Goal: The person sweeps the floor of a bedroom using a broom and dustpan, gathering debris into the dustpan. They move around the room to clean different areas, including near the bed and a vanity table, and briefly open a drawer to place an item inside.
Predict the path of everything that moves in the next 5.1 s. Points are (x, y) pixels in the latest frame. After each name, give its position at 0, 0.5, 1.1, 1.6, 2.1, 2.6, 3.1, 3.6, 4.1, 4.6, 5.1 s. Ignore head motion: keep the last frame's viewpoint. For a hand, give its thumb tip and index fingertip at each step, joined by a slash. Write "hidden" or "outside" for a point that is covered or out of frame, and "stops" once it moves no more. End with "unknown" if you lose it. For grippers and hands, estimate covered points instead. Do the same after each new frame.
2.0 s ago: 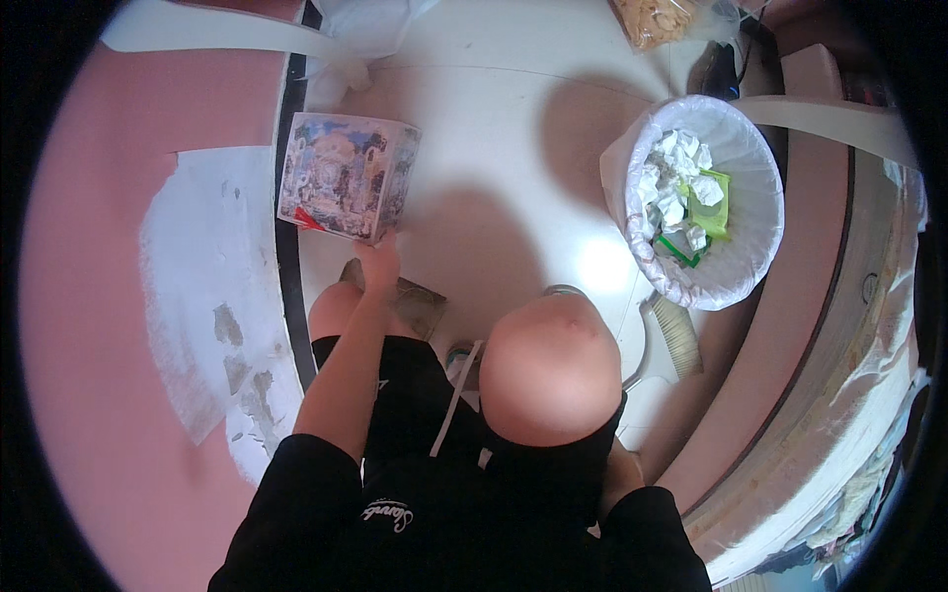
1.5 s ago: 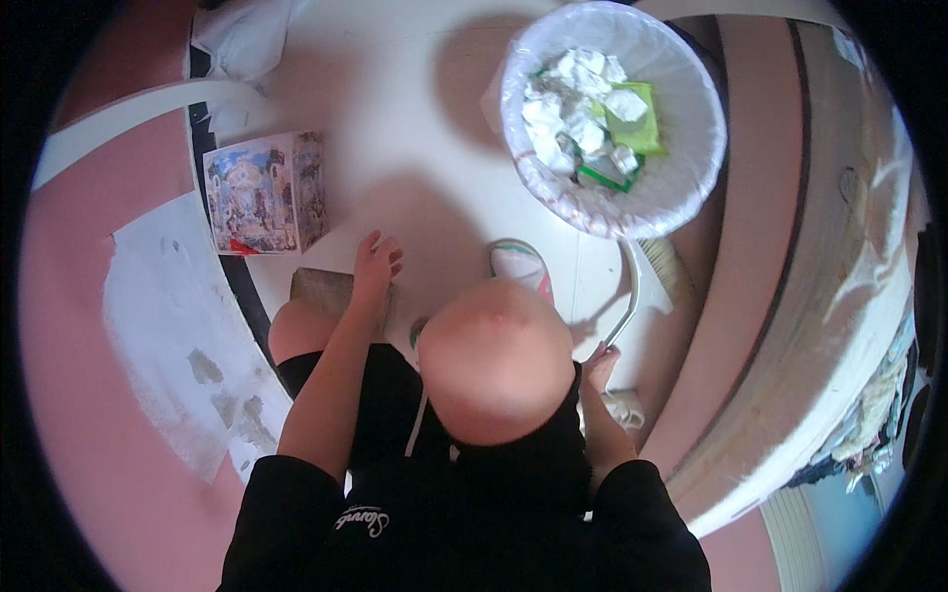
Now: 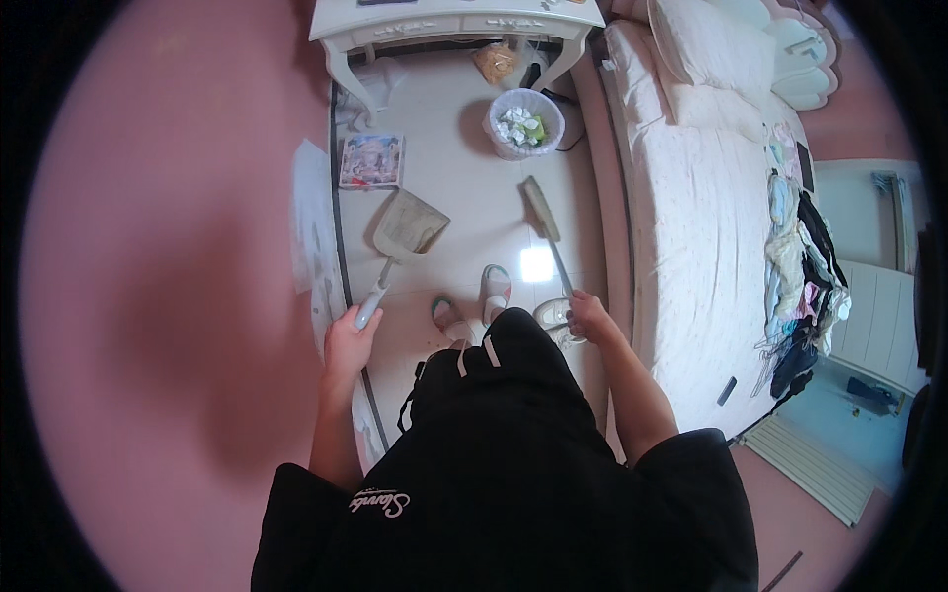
long-handled broom: (551, 237) (469, 245) (467, 224) (453, 199) (472, 96) (455, 66) (465, 121) (460, 152) (423, 200) (362, 230) (385, 282)
long-handled dustpan: (407, 229) (428, 245) (402, 263) (411, 228) (435, 189) (435, 182) (427, 197) (414, 211) (390, 254) (371, 307) (366, 337)
left hand: (378, 311)/(370, 310) (404, 276)/(391, 281) (393, 318)/(366, 301) (402, 289)/(386, 289) (423, 289)/(400, 297) (410, 280)/(390, 288) (407, 275)/(386, 283) (404, 271)/(390, 280) (393, 315)/(384, 323) (388, 362)/(387, 373) (376, 374)/(372, 383)
right hand: (568, 305)/(568, 307) (531, 309)/(526, 310) (527, 290)/(523, 293) (564, 239)/(557, 240) (552, 141)/(547, 143) (508, 111)/(510, 115) (574, 160)/(568, 158) (544, 190)/(547, 194) (554, 196)/(545, 195) (447, 229)/(453, 232) (502, 226)/(498, 221)

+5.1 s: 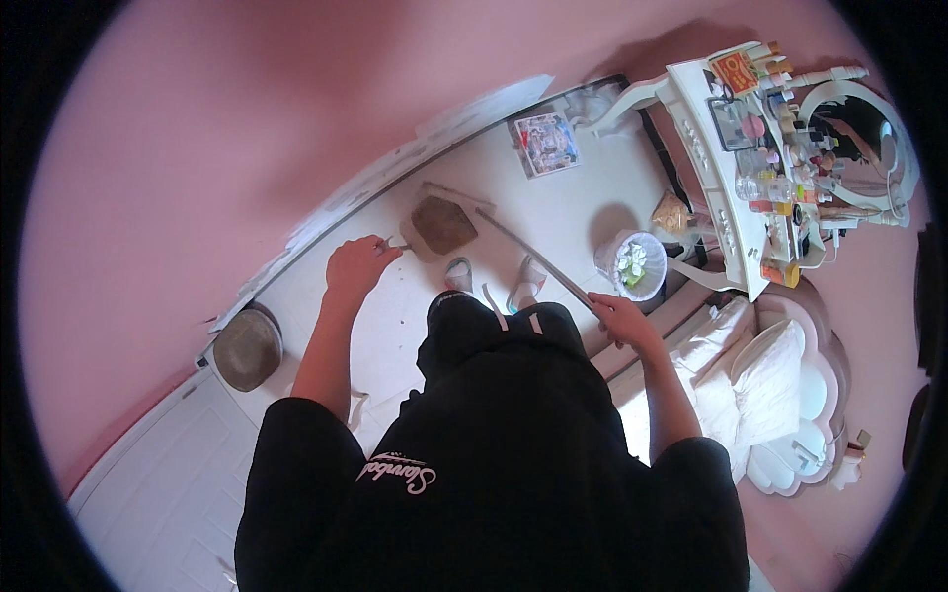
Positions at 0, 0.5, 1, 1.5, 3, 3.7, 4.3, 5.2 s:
long-handled broom: (489, 219) (496, 254) (597, 292) (709, 376) (694, 394) (695, 364) (683, 263) (683, 222)
long-handled dustpan: (440, 228) (439, 224) (548, 231) (714, 311) (696, 295) (589, 236) (542, 242) (623, 223)
left hand: (401, 253)/(383, 251) (401, 271)/(389, 271) (434, 326)/(420, 339) (586, 400)/(570, 387) (497, 361)/(496, 343) (458, 324)/(455, 331) (478, 289)/(462, 276) (562, 249)/(556, 235)
right hand: (594, 304)/(589, 296) (594, 331)/(585, 330) (667, 449)/(666, 435) (676, 516)/(681, 506) (629, 501)/(643, 496) (650, 486)/(650, 479) (655, 412)/(658, 398) (661, 282)/(655, 281)

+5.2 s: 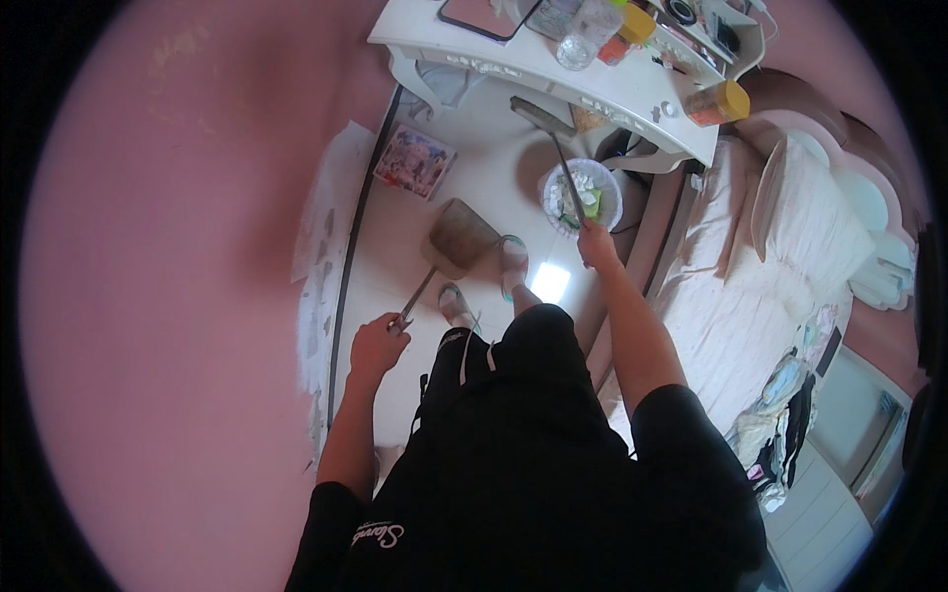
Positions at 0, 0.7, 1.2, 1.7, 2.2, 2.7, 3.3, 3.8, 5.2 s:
long-handled broom: (555, 144) (440, 294) (442, 237) (478, 190) (450, 155) (439, 167) (508, 95) (504, 162) (487, 188)
long-handled dustpan: (459, 241) (410, 274) (352, 308) (358, 299) (386, 262) (421, 230) (402, 252) (390, 260) (411, 248)
colorful illustrated box: (415, 161) (415, 161) (415, 161) (415, 161) (415, 161) (393, 197) (388, 206) stops
translucent white plastic bag: (441, 84) (441, 84) (441, 84) (441, 84) (441, 84) (441, 84) (441, 84) (470, 101) (463, 133)
left hand: (405, 335)/(400, 320) (378, 330)/(375, 319) (328, 367)/(323, 355) (338, 364)/(329, 361) (365, 365)/(356, 358) (398, 329)/(384, 327) (402, 345)/(392, 344) (380, 348)/(371, 346) (393, 312)/(380, 308)
right hand: (579, 229)/(575, 229) (544, 371)/(539, 377) (543, 317)/(538, 311) (518, 253)/(525, 253) (508, 226)/(511, 220) (534, 227)/(535, 223) (556, 137)/(559, 133) (567, 234)/(570, 229) (571, 262)/(571, 254)

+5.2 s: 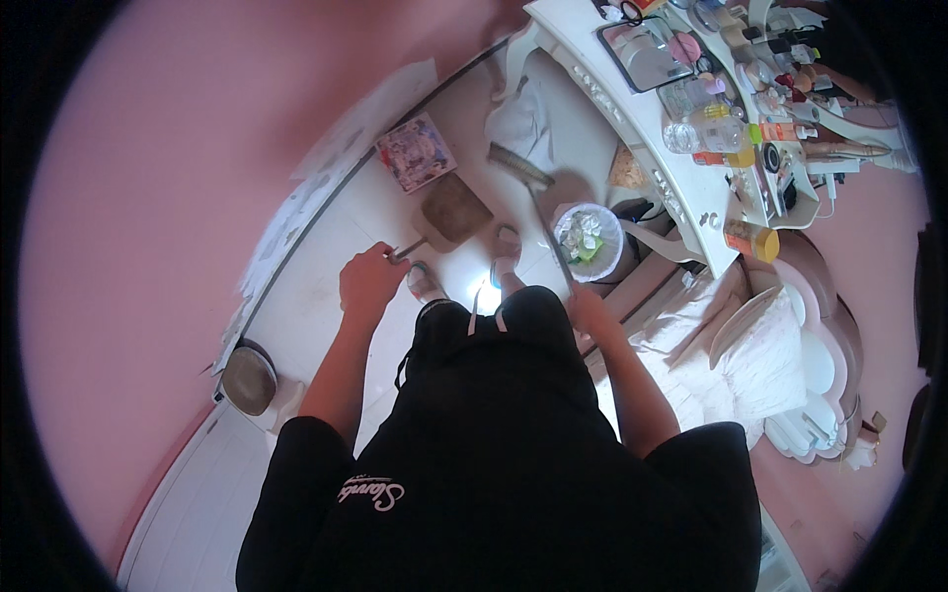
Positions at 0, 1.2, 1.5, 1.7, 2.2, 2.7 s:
long-handled broom: (533, 195) (499, 246) (495, 265) (512, 247) (507, 163) (492, 243)
long-handled dustpan: (452, 213) (424, 248) (426, 258) (425, 257) (423, 260) (402, 273)
translucent white plastic bag: (521, 130) (452, 213) (451, 219) (456, 215) (447, 220) (434, 235)
left hand: (404, 265)/(389, 254) (406, 281)/(394, 272) (405, 291)/(392, 284) (390, 307)/(379, 300) (378, 319)/(367, 313) (377, 313)/(367, 309)
right hand: (573, 297)/(574, 290) (556, 324)/(554, 311) (574, 338)/(569, 329) (628, 341)/(622, 322) (564, 241)/(561, 235) (565, 328)/(562, 315)

